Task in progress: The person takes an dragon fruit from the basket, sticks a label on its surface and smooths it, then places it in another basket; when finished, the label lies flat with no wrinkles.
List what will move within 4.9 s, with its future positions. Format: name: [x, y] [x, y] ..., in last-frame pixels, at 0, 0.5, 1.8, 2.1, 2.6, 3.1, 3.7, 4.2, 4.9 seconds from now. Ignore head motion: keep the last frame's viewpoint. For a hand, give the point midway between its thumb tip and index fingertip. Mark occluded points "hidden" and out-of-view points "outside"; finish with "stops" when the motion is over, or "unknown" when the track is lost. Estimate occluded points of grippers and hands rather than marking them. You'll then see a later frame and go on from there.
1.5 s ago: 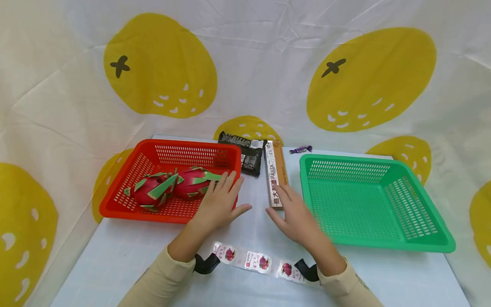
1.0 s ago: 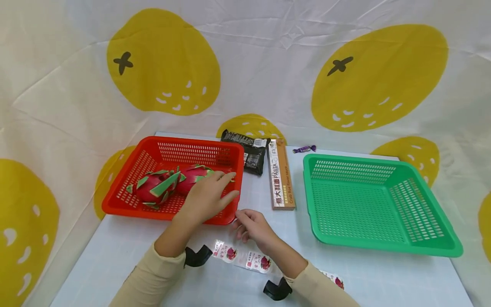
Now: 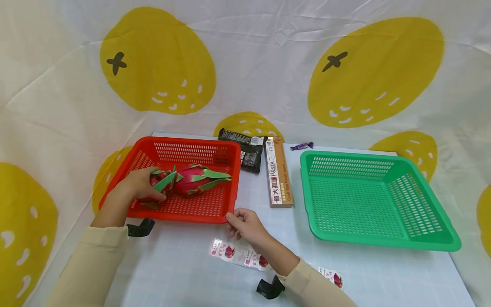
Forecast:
dragon fruit: [152, 186] [151, 184] [250, 196] [267, 216] [259, 220] [262, 218] [272, 224] stops
strip of label backing paper: [274, 264] [274, 264] [276, 268] [282, 281] [282, 292] [282, 292] [280, 291] [289, 283] [284, 279]
dragon fruit sticker label: [224, 251] [224, 251] [224, 252] hidden hidden hidden [224, 266] [235, 253] [249, 243]
dragon fruit sticker label: [257, 260] [257, 260] [258, 262] [261, 272] [261, 285] [260, 287] [261, 282] [272, 274] hidden
left hand: [160, 185] [156, 184] [249, 208] [273, 231] [270, 234] [280, 233] [260, 242] [230, 241] [248, 232]
right hand: [226, 222] [225, 222] [263, 270] [267, 282] [264, 291] [264, 294] [263, 293] [274, 280] [245, 247]

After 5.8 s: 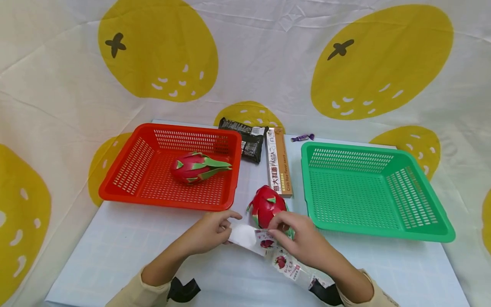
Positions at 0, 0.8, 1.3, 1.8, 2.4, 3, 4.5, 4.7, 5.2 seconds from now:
dragon fruit: [269, 210] [269, 210] [269, 210] [269, 210] [269, 210] [269, 210] [269, 212] [269, 211] [284, 198]
dragon fruit sticker label: [266, 238] [273, 179] [264, 193] [260, 192] [258, 195] [258, 196] [259, 195] [259, 196] [282, 180]
left hand: [236, 228] [235, 225] [257, 204] [255, 207] [253, 210] [253, 212] [251, 215] [249, 215] [251, 208]
right hand: [268, 235] [285, 180] [274, 187] [267, 186] [264, 188] [266, 188] [262, 198] [264, 205] [287, 190]

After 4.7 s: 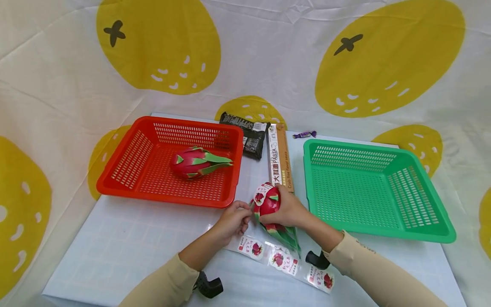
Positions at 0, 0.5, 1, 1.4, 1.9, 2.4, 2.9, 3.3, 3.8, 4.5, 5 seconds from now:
dragon fruit: [272, 210] [289, 198] [354, 152] [340, 172] [330, 178] stops
dragon fruit sticker label: [262, 194] [286, 178] [360, 130] [336, 153] [325, 161] stops
left hand: [250, 212] [253, 206] [304, 203] [314, 210] [313, 210] [313, 210] [314, 210] [308, 214] [242, 181] [199, 160] [196, 163]
right hand: [266, 203] [290, 188] [360, 142] [341, 164] [329, 172] [331, 170] [346, 165] [329, 159] [239, 204] [226, 207] [225, 208]

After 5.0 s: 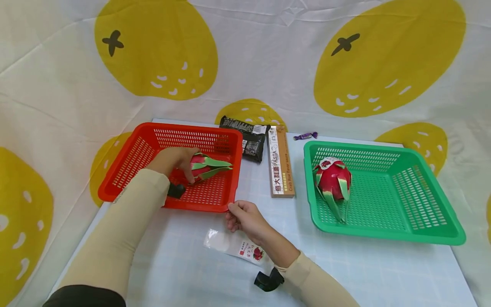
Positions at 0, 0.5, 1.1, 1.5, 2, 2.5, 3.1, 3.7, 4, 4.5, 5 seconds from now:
dragon fruit: [193, 166] [189, 154] [235, 175] [264, 209] [263, 214] [265, 212] [261, 209] stops
strip of label backing paper: [269, 258] [269, 258] [269, 259] [273, 270] [272, 270] [275, 267] [274, 255] [279, 247] [279, 248] [277, 251] [277, 253]
dragon fruit sticker label: [252, 252] [252, 252] [253, 253] [256, 264] [256, 264] [259, 261] [265, 253] [261, 253] [263, 253] [270, 239] [278, 225]
left hand: [196, 167] [190, 158] [240, 179] [268, 213] [267, 217] [270, 216] [253, 255] [258, 254] [262, 254] [252, 252] [259, 240]
right hand: [225, 212] [228, 216] [249, 258] [255, 270] [255, 270] [256, 266] [262, 256] [261, 253] [264, 254] [279, 254] [280, 229]

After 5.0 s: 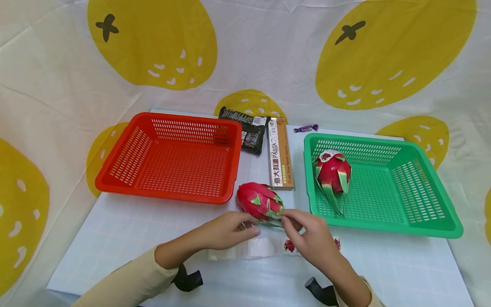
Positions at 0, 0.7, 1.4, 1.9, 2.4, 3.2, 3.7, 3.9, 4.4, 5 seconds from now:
dragon fruit sticker label: [276, 218] [272, 190] [258, 175] [259, 176] [255, 181] [253, 186] [258, 187] [260, 188] [264, 190] [263, 190]
left hand: [258, 232] [263, 195] [256, 170] [250, 173] [245, 177] [244, 179] [261, 190] [260, 197] [255, 205] [255, 206]
right hand: [278, 223] [276, 188] [264, 183] [266, 186] [261, 190] [260, 196] [257, 199] [257, 203] [261, 207] [260, 210]

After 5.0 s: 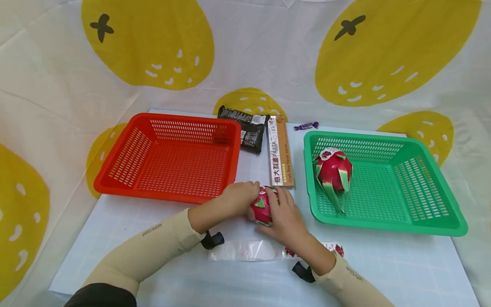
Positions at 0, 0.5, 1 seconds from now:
dragon fruit: [261, 206] [261, 206] [267, 194]
dragon fruit sticker label: [262, 190] [260, 191] [264, 175]
left hand: [255, 206] [253, 205] [268, 210]
right hand: [260, 210] [259, 209] [269, 199]

